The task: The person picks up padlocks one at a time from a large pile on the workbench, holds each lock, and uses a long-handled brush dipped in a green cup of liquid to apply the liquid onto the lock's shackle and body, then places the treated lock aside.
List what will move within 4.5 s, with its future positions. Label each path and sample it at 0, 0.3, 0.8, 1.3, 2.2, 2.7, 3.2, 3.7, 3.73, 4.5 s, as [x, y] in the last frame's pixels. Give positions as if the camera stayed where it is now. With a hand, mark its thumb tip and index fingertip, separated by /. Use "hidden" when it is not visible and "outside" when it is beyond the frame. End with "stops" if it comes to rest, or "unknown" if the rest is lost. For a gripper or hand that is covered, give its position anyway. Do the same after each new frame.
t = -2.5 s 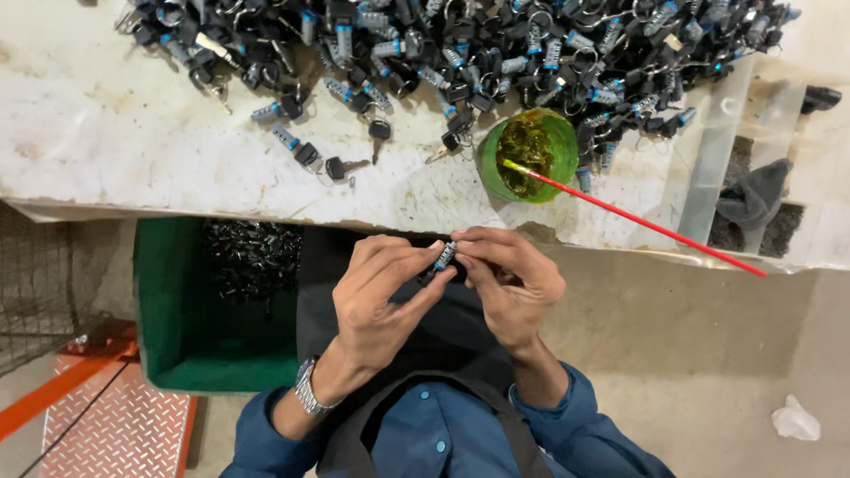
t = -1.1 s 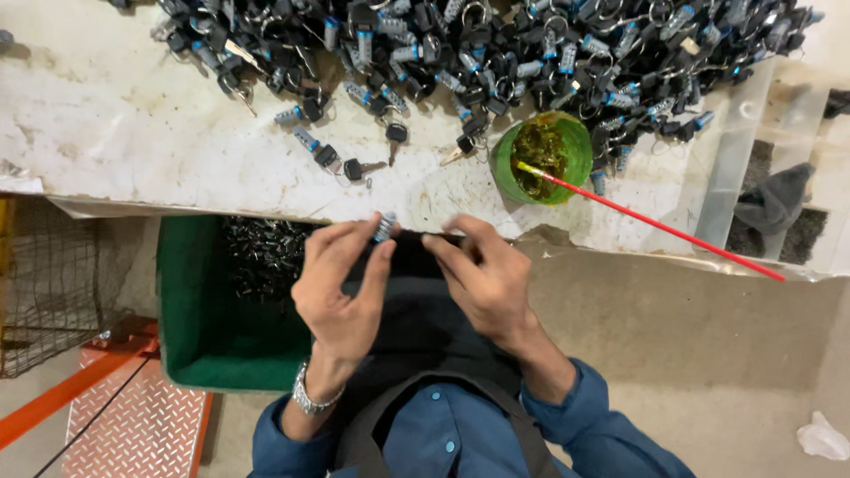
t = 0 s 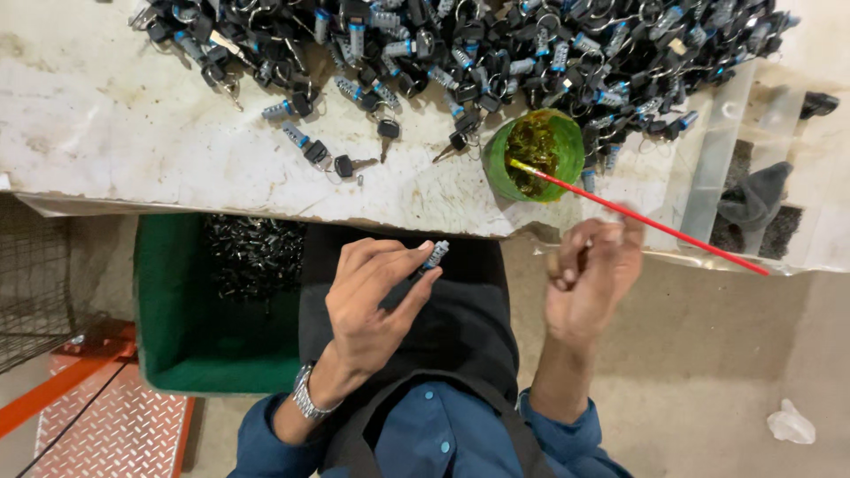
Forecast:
red long-handled brush: [639, 218] [661, 240] [605, 248] [635, 219] stops
grey and blue lock cylinder with keys: [434, 256] [444, 249] [443, 248] [296, 239] hidden hidden hidden hidden hidden hidden
grey and blue lock cylinder with keys: [305, 143] [305, 143] [305, 143] [305, 143] [305, 143] [305, 143] [305, 143] [305, 143] [305, 143] [330, 222]
left hand: [435, 271]/[426, 246] [443, 263]/[436, 236] [447, 259]/[437, 233] [305, 256]/[289, 237] unknown
right hand: [604, 234]/[605, 211] [688, 243]/[640, 237] [650, 260]/[613, 259] [633, 215]/[611, 205] [614, 301]/[606, 280] [750, 213]/[761, 193] [643, 270]/[639, 260] [450, 222]/[436, 201] [450, 217]/[436, 197] [467, 233]/[465, 222]

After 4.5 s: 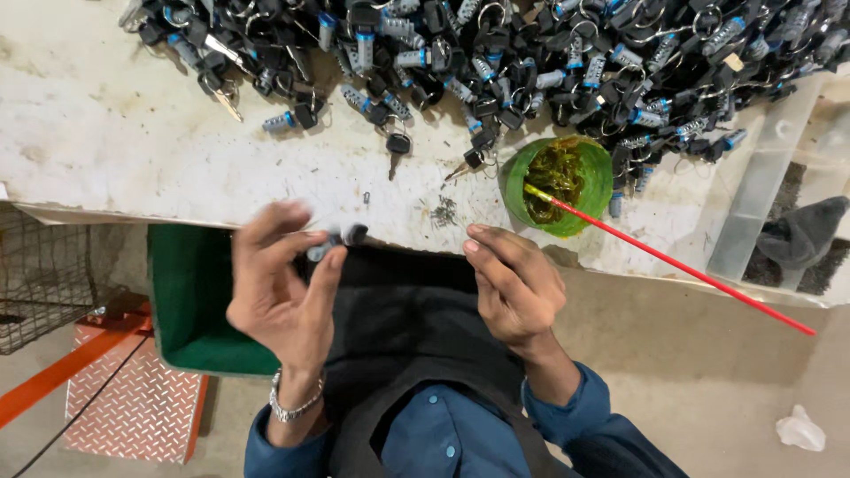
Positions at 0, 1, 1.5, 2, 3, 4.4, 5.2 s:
red long-handled brush: [668, 260] [668, 260] [658, 284] [685, 282] [654, 247] [654, 247] [675, 274]
grey and blue lock cylinder with keys: [332, 243] [464, 277] [456, 263] [408, 270] hidden hidden hidden
grey and blue lock cylinder with keys: [365, 105] [365, 105] [365, 105] [365, 105] [358, 197] [472, 283] [445, 255]
left hand: [334, 247]/[313, 231] [455, 289]/[456, 266] [456, 274]/[449, 245] [405, 268]/[395, 249] [362, 211]/[351, 185] [467, 292]/[470, 265] [442, 270]/[439, 239]
right hand: [477, 252]/[475, 244] [501, 269]/[511, 262] [688, 282]/[645, 275] [687, 272]/[654, 257] [490, 287]/[486, 282] [484, 281]/[496, 279] [661, 255]/[639, 237]

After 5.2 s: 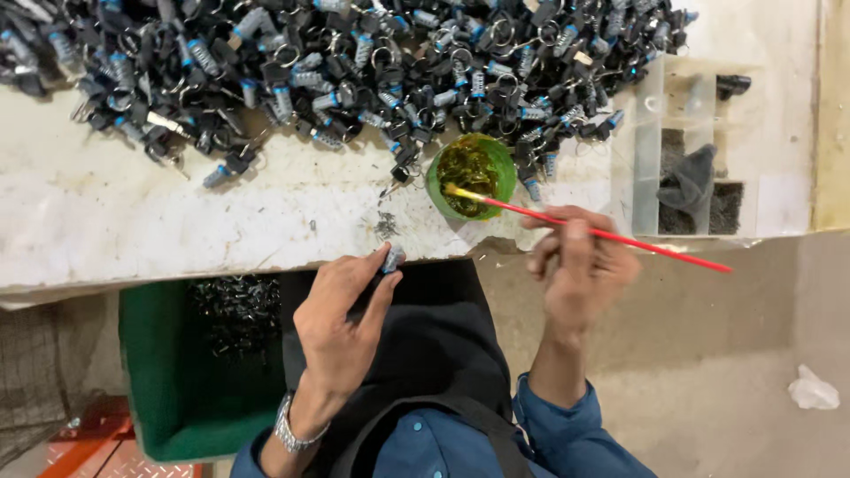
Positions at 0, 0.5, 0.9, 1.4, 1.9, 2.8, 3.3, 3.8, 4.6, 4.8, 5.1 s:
red long-handled brush: [590, 231] [556, 255] [605, 249] [573, 221] [573, 221] [573, 221] [569, 231] [550, 257] [566, 222] stops
grey and blue lock cylinder with keys: [392, 260] [410, 265] [372, 275] hidden hidden hidden hidden hidden hidden hidden hidden
grey and blue lock cylinder with keys: [223, 171] [223, 171] [223, 171] [227, 175] [343, 274] [416, 283] [392, 270] [413, 266] hidden hidden hidden
grey and blue lock cylinder with keys: [398, 153] [398, 153] [398, 153] [398, 153] [398, 153] [398, 153] [398, 153] [398, 153] [398, 153] [371, 148] [307, 194]
left hand: [395, 278]/[384, 247] [414, 281]/[397, 251] [371, 283]/[352, 260] [234, 183]/[207, 175] [328, 264]/[349, 253] [420, 298]/[406, 274] [399, 283]/[387, 254] [417, 282]/[400, 257] [402, 197]/[388, 169] [373, 182]/[371, 164] [289, 231]/[283, 211]
right hand: [579, 220]/[558, 211] [586, 253]/[557, 251] [612, 238]/[582, 234] [451, 270]/[451, 263] [427, 280]/[423, 273] [433, 285]/[443, 277] [561, 238]/[554, 223] [585, 259]/[559, 255] [524, 238]/[514, 233] [497, 264]/[487, 258] [405, 252]/[405, 212]

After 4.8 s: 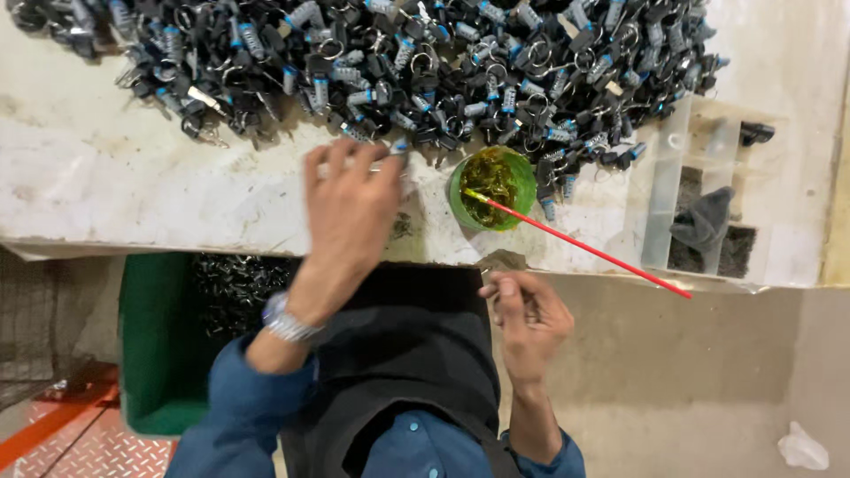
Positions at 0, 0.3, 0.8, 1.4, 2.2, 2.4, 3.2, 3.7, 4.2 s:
red long-handled brush: [579, 244] [579, 244] [579, 244] [579, 244] [596, 253] [577, 259] [617, 261] [579, 257] [579, 257]
grey and blue lock cylinder with keys: [397, 149] [330, 185] [348, 223] [430, 284] [404, 261] [404, 258] [293, 262] hidden hidden
grey and blue lock cylinder with keys: hidden hidden hidden hidden hidden hidden hidden [249, 140] [280, 187]
left hand: [393, 182]/[394, 164] [307, 219]/[304, 199] [356, 230]/[341, 210] [428, 301]/[421, 280] [399, 275]/[393, 246] [408, 274]/[396, 244] [310, 273]/[293, 253] [271, 137]/[242, 111] [289, 201]/[274, 176]
right hand: [505, 278]/[496, 271] [417, 254]/[422, 215] [433, 277]/[434, 250] [448, 284]/[453, 277] [599, 249]/[575, 239] [613, 263]/[583, 257] [617, 249]/[587, 247] [473, 270]/[472, 261] [427, 268]/[429, 256]

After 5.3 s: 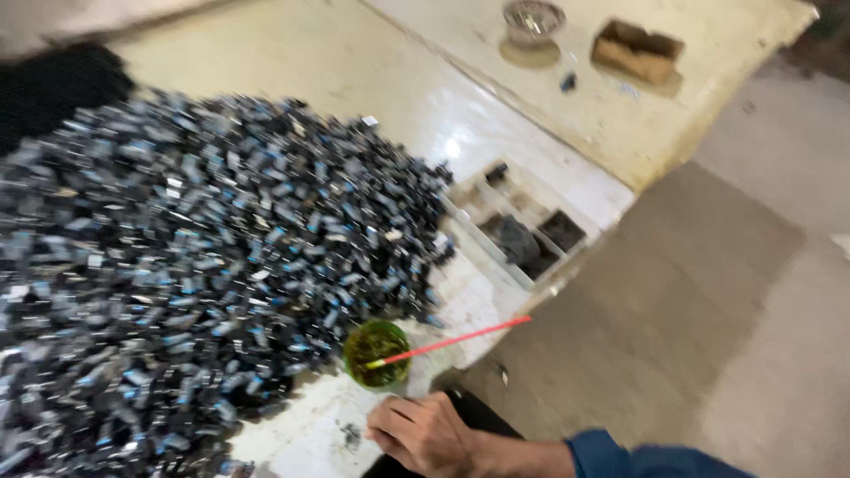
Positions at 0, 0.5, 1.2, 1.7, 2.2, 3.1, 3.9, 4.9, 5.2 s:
red long-handled brush: [449, 343] [449, 343] [449, 343] [449, 343] [461, 338] [459, 369] [438, 355] stops
grey and blue lock cylinder with keys: hidden [333, 433] [390, 440] [448, 401] [380, 464] [381, 470] hidden hidden hidden
grey and blue lock cylinder with keys: hidden hidden hidden hidden hidden [227, 465] outside [407, 434] [413, 430]
left hand: [256, 455]/[237, 446] [332, 418]/[319, 404] [400, 466]/[384, 462] [451, 441]/[433, 435] [394, 470]/[369, 464] [393, 474]/[363, 466] outside/[234, 450] [421, 439]/[404, 426] [434, 438]/[409, 428]

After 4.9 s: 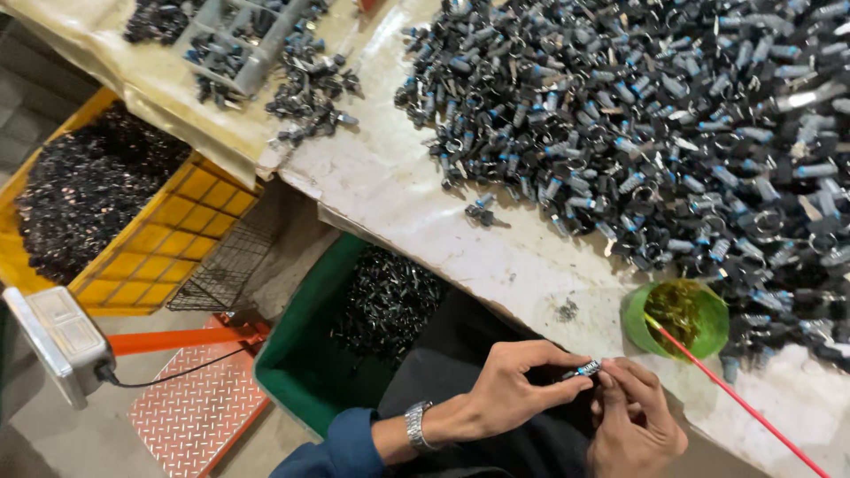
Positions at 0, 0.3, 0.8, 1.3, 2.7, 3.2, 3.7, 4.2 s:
red long-handled brush: [737, 397] [737, 397] [737, 397] [726, 441] [757, 404] stops
grey and blue lock cylinder with keys: [584, 369] [597, 377] [585, 393] [557, 352] hidden hidden hidden hidden
grey and blue lock cylinder with keys: [479, 207] [479, 207] [479, 207] [479, 207] [490, 237] [476, 250] [501, 295] [509, 312]
left hand: [583, 385]/[585, 361] [590, 399]/[593, 370] [574, 408]/[575, 380] [546, 365]/[547, 337] [481, 246]/[489, 223] [474, 254]/[465, 243] [485, 310]/[492, 281] [492, 326]/[500, 297]
right hand: [604, 372]/[611, 366] [609, 384]/[618, 381] [653, 420]/[655, 419] outside/[744, 469] [542, 353]/[569, 324] [549, 352]/[573, 328] [549, 352]/[571, 321] [573, 357]/[577, 343]

